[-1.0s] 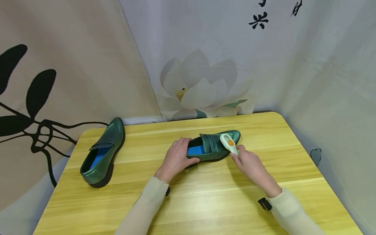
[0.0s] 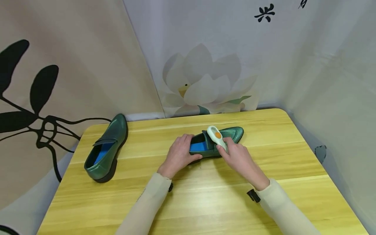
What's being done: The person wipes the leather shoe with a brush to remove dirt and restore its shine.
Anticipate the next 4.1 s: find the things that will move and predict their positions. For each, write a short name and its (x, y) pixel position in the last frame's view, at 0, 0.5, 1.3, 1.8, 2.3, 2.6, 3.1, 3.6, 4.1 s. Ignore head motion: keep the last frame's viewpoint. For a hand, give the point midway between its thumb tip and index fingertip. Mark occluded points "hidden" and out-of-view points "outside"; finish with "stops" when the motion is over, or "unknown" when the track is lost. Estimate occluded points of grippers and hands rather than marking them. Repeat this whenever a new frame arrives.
white and orange shoe brush: (217, 137) (213, 129) (214, 134) (220, 149) (219, 133) (226, 143) (224, 132) (225, 133) (229, 133)
right hand: (217, 143) (212, 135) (213, 141) (220, 154) (218, 139) (225, 148) (223, 136) (226, 137) (232, 136)

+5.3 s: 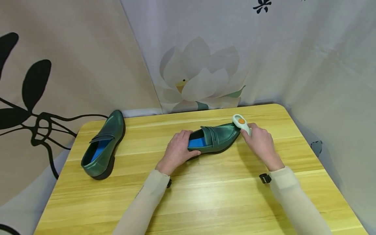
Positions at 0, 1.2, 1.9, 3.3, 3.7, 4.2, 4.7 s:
green leather loafer: (212, 138) (210, 128) (208, 129) (209, 136) stops
white and orange shoe brush: (242, 123) (252, 119) (248, 120) (248, 125) (228, 127) (255, 126) (225, 129)
left hand: (193, 142) (187, 134) (187, 139) (181, 142) (187, 142) stops
right hand: (242, 127) (250, 124) (247, 125) (246, 131) (229, 131) (254, 131) (226, 131)

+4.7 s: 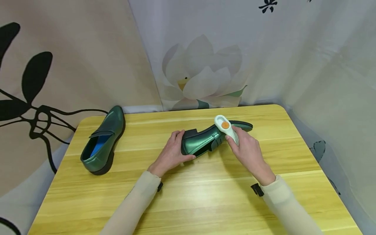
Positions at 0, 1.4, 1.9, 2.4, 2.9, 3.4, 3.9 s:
green leather loafer: (212, 136) (213, 137) (213, 136) (215, 138) (217, 141) (220, 137) (218, 141)
white and orange shoe brush: (226, 128) (231, 131) (262, 130) (249, 127) (225, 133) (206, 150) (231, 135)
left hand: (186, 143) (187, 143) (187, 143) (191, 144) (197, 146) stops
right hand: (227, 131) (231, 135) (262, 136) (249, 131) (226, 137) (208, 152) (232, 140)

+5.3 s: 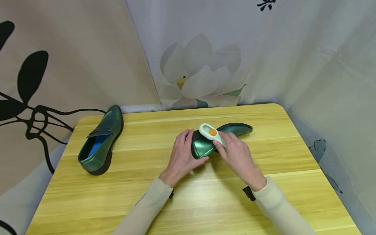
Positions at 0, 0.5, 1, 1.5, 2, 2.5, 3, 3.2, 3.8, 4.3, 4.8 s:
white and orange shoe brush: (212, 134) (215, 133) (215, 133) (216, 131) (205, 144) (232, 131) (228, 134) (214, 143) (231, 131) (249, 125) (258, 124)
left hand: (198, 143) (198, 143) (198, 144) (197, 143) (196, 144) (195, 145) (194, 145) (194, 145) (193, 145) (190, 145) (188, 147)
right hand: (212, 138) (214, 138) (214, 138) (215, 135) (207, 147) (233, 135) (229, 138) (215, 146) (231, 135) (247, 129) (257, 129)

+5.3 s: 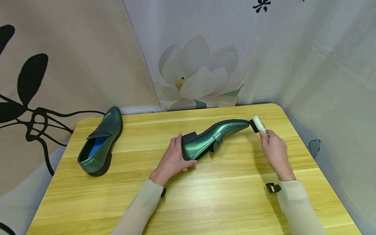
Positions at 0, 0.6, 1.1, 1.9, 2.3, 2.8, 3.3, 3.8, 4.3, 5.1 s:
white and orange shoe brush: (260, 127) (247, 125) (219, 137) (223, 133) (247, 125) (249, 125) (229, 129) (209, 140) (210, 138) (230, 129)
left hand: (185, 147) (189, 147) (190, 146) (190, 146) (189, 147) (189, 147) (191, 146) stops
right hand: (260, 130) (246, 130) (220, 141) (224, 137) (245, 129) (248, 129) (230, 133) (209, 142) (210, 141) (229, 132)

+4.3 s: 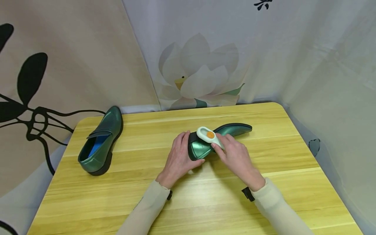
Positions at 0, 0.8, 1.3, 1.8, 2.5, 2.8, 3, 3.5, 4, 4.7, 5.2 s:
white and orange shoe brush: (210, 137) (230, 128) (246, 126) (257, 127) (256, 121) (239, 121) (229, 125) (212, 137) (215, 134) (226, 123) (247, 116)
right hand: (210, 140) (230, 131) (245, 130) (257, 131) (256, 126) (239, 125) (231, 128) (214, 141) (216, 137) (226, 127) (246, 120)

